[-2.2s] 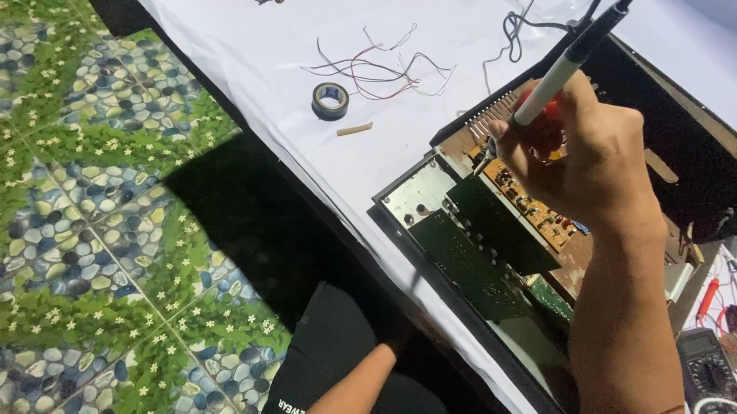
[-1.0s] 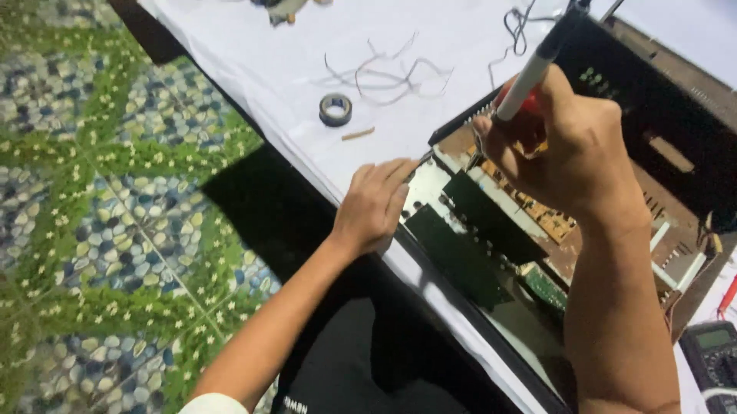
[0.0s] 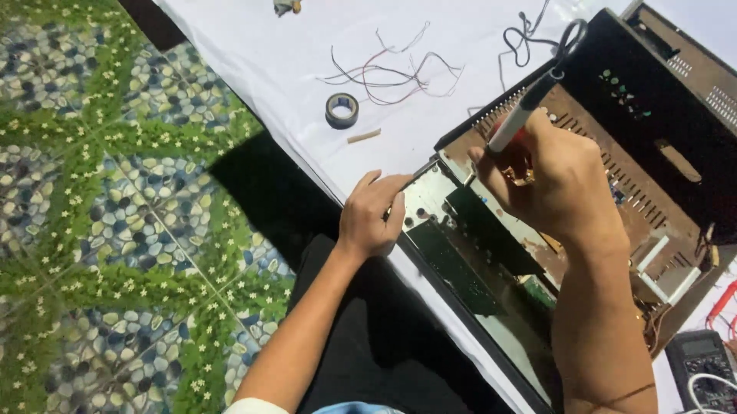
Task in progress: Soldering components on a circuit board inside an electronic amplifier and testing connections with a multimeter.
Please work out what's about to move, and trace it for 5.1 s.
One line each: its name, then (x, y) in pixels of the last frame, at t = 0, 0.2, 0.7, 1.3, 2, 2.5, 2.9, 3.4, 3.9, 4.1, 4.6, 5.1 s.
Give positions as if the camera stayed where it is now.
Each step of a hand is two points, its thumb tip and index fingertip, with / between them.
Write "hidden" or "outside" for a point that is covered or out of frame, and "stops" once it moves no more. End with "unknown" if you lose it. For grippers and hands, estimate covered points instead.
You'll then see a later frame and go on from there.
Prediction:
left hand: (399, 196)/(412, 178) (398, 197)/(411, 179) (398, 196)/(411, 180) (398, 189)/(415, 174) (398, 190)/(415, 174) (418, 212)/(388, 151) (421, 208)/(392, 150) (390, 187)/(403, 156) (360, 181)/(397, 171) (364, 182)/(390, 162) (357, 179)/(392, 157) (358, 184)/(386, 162)

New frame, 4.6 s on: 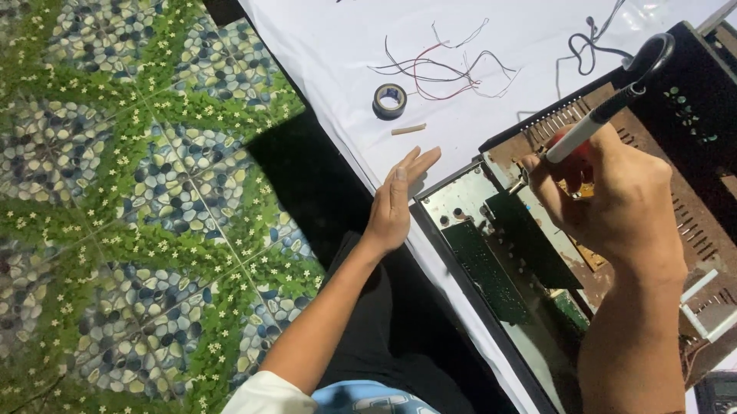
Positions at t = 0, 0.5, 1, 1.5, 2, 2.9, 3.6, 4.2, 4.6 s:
white-handled soldering iron: (573, 139) (576, 137) (574, 138) (577, 138) (575, 138) (587, 134) (548, 129) (533, 136) (527, 139)
left hand: (402, 169)/(438, 152) (402, 174)/(431, 156) (436, 184)/(422, 139) (442, 189)/(437, 151) (437, 188)/(447, 176) (432, 187)/(444, 179) stops
right hand: (535, 161)/(562, 140) (536, 159)/(562, 138) (533, 159)/(562, 137) (537, 158)/(563, 138) (531, 160)/(558, 141) (527, 157)/(565, 135) (492, 150)/(511, 143) (480, 159)/(498, 151) (478, 160)/(496, 152)

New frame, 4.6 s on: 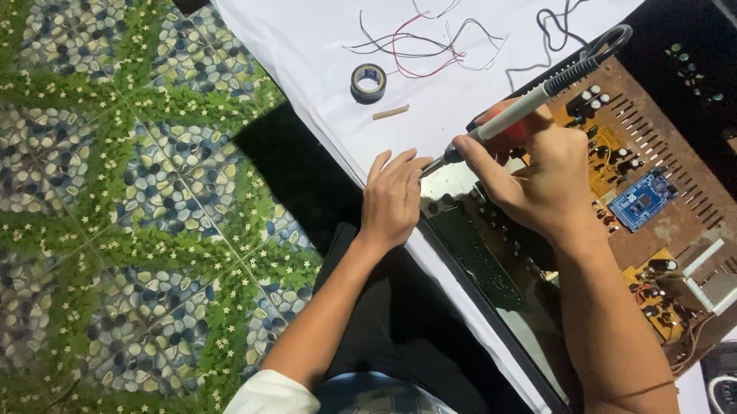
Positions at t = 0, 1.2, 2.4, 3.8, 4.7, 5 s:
white-handled soldering iron: (511, 115) (510, 116) (582, 88) (614, 68) stops
left hand: (415, 175)/(430, 161) (418, 175)/(431, 162) (389, 166)/(417, 143) (341, 141)/(400, 142) (353, 164)/(389, 173) (353, 154)/(394, 154)
right hand: (459, 142)/(479, 131) (459, 142)/(484, 127) (508, 116)/(531, 112) (555, 98)/(553, 98) (559, 96)/(561, 93) (559, 93)/(562, 95)

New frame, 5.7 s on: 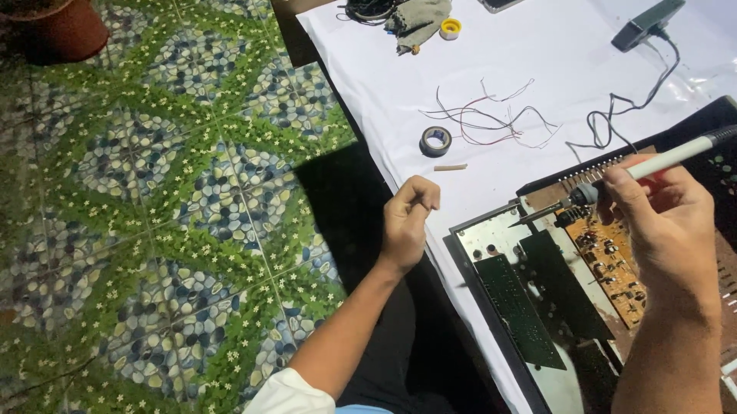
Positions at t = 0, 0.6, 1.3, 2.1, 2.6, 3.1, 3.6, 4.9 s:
white-handled soldering iron: (661, 162) (664, 163) (670, 164) (667, 162) (670, 166) (627, 182) (612, 192) (622, 190)
left hand: (426, 203)/(427, 209) (411, 221)/(420, 233) (411, 188)/(424, 224) (410, 182)/(440, 214) (429, 187)/(442, 202) stops
right hand: (608, 175)/(607, 173) (612, 176)/(613, 173) (613, 177)/(617, 173) (611, 176)/(619, 173) (612, 175)/(634, 178) (582, 198)/(612, 190) (568, 208)/(599, 198) (573, 203)/(610, 191)

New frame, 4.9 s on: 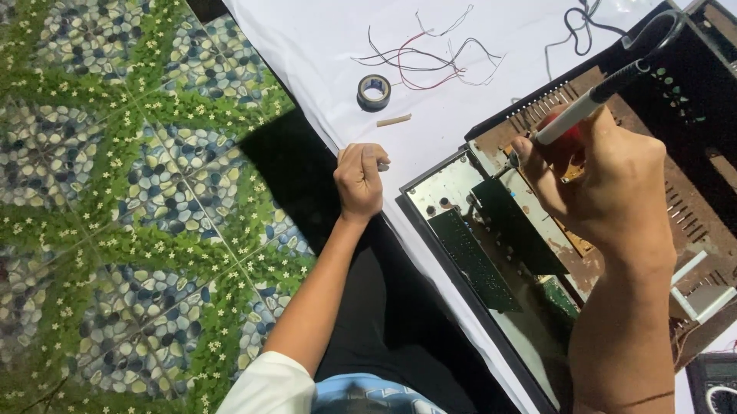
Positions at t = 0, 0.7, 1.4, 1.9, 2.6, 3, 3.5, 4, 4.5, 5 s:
left hand: (366, 149)/(387, 164) (367, 149)/(387, 164) (367, 150)/(387, 166) (367, 149)/(387, 166) (368, 149)/(387, 165) (367, 149)/(387, 167) (380, 152)/(387, 145) (393, 156)/(366, 115) (397, 159)/(366, 116) (394, 161)/(375, 119)

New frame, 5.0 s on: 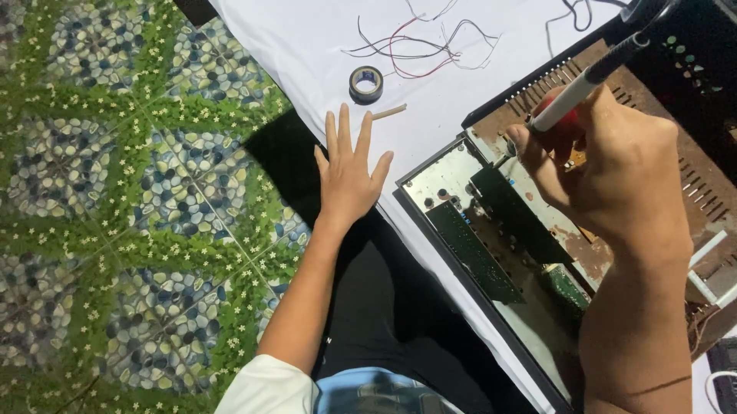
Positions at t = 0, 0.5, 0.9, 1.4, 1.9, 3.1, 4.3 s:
white-handled soldering iron: (562, 103) (565, 105) (565, 105) (566, 103) (562, 106) (601, 77) (598, 102)
right hand: (514, 129)/(556, 115) (515, 131)/(557, 116) (517, 128)/(557, 114) (516, 129)/(555, 112) (516, 131)/(554, 115) (540, 122)/(552, 101) (551, 146)/(554, 116)

